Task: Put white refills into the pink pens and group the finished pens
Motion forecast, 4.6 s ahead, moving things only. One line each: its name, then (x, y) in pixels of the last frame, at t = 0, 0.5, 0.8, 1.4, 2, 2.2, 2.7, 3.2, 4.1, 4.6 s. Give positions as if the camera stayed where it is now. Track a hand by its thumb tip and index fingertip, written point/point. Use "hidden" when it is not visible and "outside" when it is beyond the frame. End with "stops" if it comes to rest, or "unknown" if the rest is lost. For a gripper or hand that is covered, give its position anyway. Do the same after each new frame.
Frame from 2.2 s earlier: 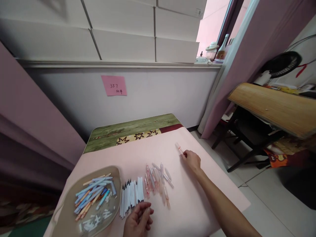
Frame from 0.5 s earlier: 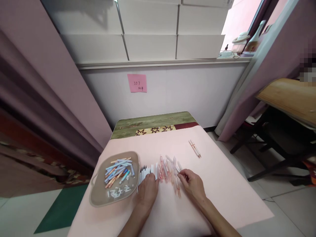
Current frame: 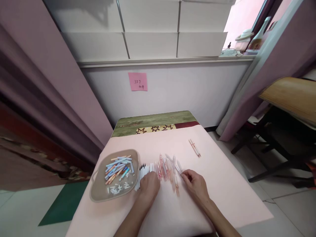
white pen refill: hidden hidden (154, 167) (172, 176) (157, 169) (155, 167) (154, 169) (152, 169) (151, 168) (148, 155)
translucent pink pen barrel: hidden hidden hidden hidden hidden hidden hidden (169, 160) (167, 159) (163, 169)
left hand: (154, 181)/(155, 182) (153, 179)/(155, 179) (154, 177)/(153, 179) (169, 188)/(168, 191) (161, 174)/(159, 174) (160, 172)/(158, 173) (161, 176)/(158, 175) (158, 179)/(155, 178) (156, 174)/(156, 175) (152, 158)/(151, 157)
right hand: (184, 174)/(183, 178) (185, 177)/(185, 183) (184, 178)/(184, 183) (184, 172)/(184, 177) (183, 177)/(184, 178) (186, 176)/(187, 179) (179, 166)/(180, 171) (178, 159)/(179, 164) (171, 157)/(171, 158) (165, 175)/(165, 173)

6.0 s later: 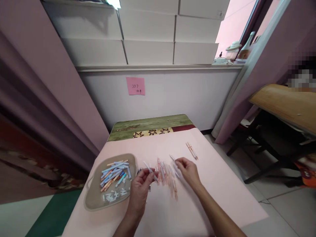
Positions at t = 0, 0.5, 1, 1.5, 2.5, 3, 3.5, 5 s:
white pen refill: (150, 169) (150, 171) (160, 167) (162, 167) hidden hidden hidden hidden
translucent pink pen barrel: (154, 176) (150, 177) (158, 173) (159, 174) (163, 174) (164, 170) stops
translucent pink pen top: (173, 160) (173, 160) (172, 150) (171, 151) (169, 159) (169, 155) (171, 157) (169, 155)
left hand: (155, 173)/(155, 171) (151, 178)/(154, 173) (160, 174)/(163, 171) (162, 175)/(164, 172) (165, 174)/(168, 173) (166, 171)/(169, 170) (169, 173)/(171, 173) (168, 170)/(169, 172)
right hand: (177, 163)/(176, 165) (177, 162)/(176, 163) (168, 154)/(168, 149) (167, 157)/(166, 153) (165, 168)/(165, 166) (167, 162)/(163, 160) (166, 166)/(164, 165) (167, 165)/(166, 167)

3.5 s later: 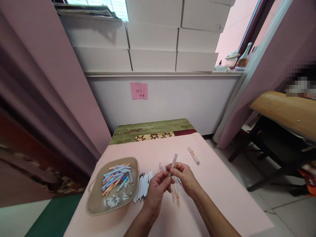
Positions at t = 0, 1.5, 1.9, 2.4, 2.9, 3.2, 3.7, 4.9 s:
translucent pink pen barrel: (170, 173) (169, 171) (185, 168) (192, 158) (194, 162) stops
translucent pink pen top: (174, 161) (172, 159) (184, 155) (189, 151) stops
white pen refill: hidden hidden hidden hidden (152, 180) (152, 180) (152, 181) (190, 173)
left hand: (172, 177)/(174, 177) (171, 173)/(173, 176) (173, 190)/(172, 192) (167, 204)/(168, 205) (163, 202)/(163, 202) (162, 208)/(166, 208) (161, 207)/(164, 210) (169, 185)/(166, 178)
right hand: (170, 170)/(168, 169) (171, 168)/(169, 171) (184, 161)/(184, 164) (192, 156)/(192, 155) (167, 171)/(167, 174) (156, 170)/(156, 170) (152, 168)/(152, 166) (191, 166)/(191, 166)

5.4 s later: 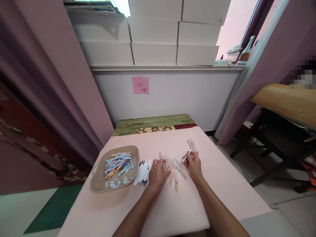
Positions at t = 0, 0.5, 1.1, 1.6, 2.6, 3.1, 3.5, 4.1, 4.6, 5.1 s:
white pen refill: (186, 157) (185, 157) (185, 158) (185, 158) (171, 159) (166, 161) (159, 165) (161, 165) (164, 165) (161, 168)
translucent pink pen barrel: (164, 163) (163, 160) (163, 164) (161, 164) (162, 167) (163, 168) (159, 168) (161, 170) (163, 171) (161, 172)
translucent pink pen top: hidden hidden hidden hidden hidden hidden (177, 160) (175, 156) (175, 153) (168, 157)
left hand: (167, 172)/(166, 162) (166, 164)/(165, 164) (163, 170)/(164, 169) (164, 167)/(163, 168) (161, 171)/(162, 167) (161, 171)/(162, 168) (158, 170)/(158, 166) (162, 173)/(162, 171) (163, 175)/(164, 175) (162, 174)/(164, 174)
right hand: (187, 153)/(188, 154) (187, 153)/(188, 154) (187, 153)/(188, 154) (187, 153)/(187, 154) (177, 156)/(178, 158) (169, 160)/(171, 162) (179, 156)/(180, 162) (172, 158)/(174, 164) (173, 155)/(171, 156) (166, 162)/(163, 163)

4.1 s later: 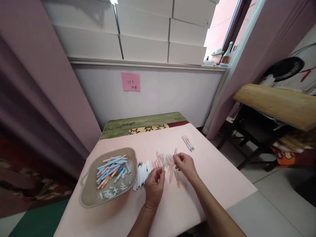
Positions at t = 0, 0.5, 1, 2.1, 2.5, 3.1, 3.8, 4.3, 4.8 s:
translucent pink pen barrel: (163, 169) (166, 170) (164, 172) (164, 176) (164, 175) (164, 175) (164, 171) (161, 170) (190, 148)
translucent pink pen top: (175, 153) (177, 150) (170, 155) (166, 157) (166, 156) (165, 157) (166, 157) (162, 157) (186, 140)
left hand: (164, 173)/(164, 170) (167, 174)/(167, 175) (165, 173)/(166, 174) (164, 173)/(167, 174) (165, 173)/(167, 174) (165, 174)/(165, 174) (166, 174)/(167, 176) (168, 176)/(163, 173) (169, 173)/(168, 178)
right hand: (174, 156)/(175, 162) (175, 153)/(172, 153) (169, 160)/(165, 162) (167, 161)/(164, 165) (167, 161)/(164, 165) (165, 164)/(165, 167) (166, 166)/(167, 170) (162, 169)/(164, 169) (190, 145)/(191, 147)

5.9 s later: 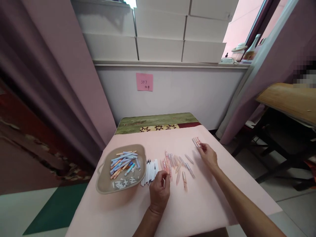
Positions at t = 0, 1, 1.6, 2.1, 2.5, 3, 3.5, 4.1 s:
white pen refill: hidden (181, 173) (198, 175) (181, 188) (186, 185) (195, 168) (199, 162) (188, 157)
translucent pink pen barrel: hidden hidden hidden hidden (166, 164) (175, 167) (171, 158) (167, 158)
left hand: (169, 177)/(169, 177) (173, 177)/(175, 177) (169, 181)/(170, 182) (172, 179)/(174, 173) (166, 176)/(170, 171) (169, 164)/(169, 165) (171, 159)/(170, 155) (170, 162)/(170, 162)
right hand: (199, 148)/(200, 144) (186, 177)/(184, 173) (202, 167)/(199, 172) (182, 174)/(181, 183) (187, 171)/(185, 178) (199, 161)/(196, 164) (200, 159)/(197, 160) (186, 158)/(186, 161)

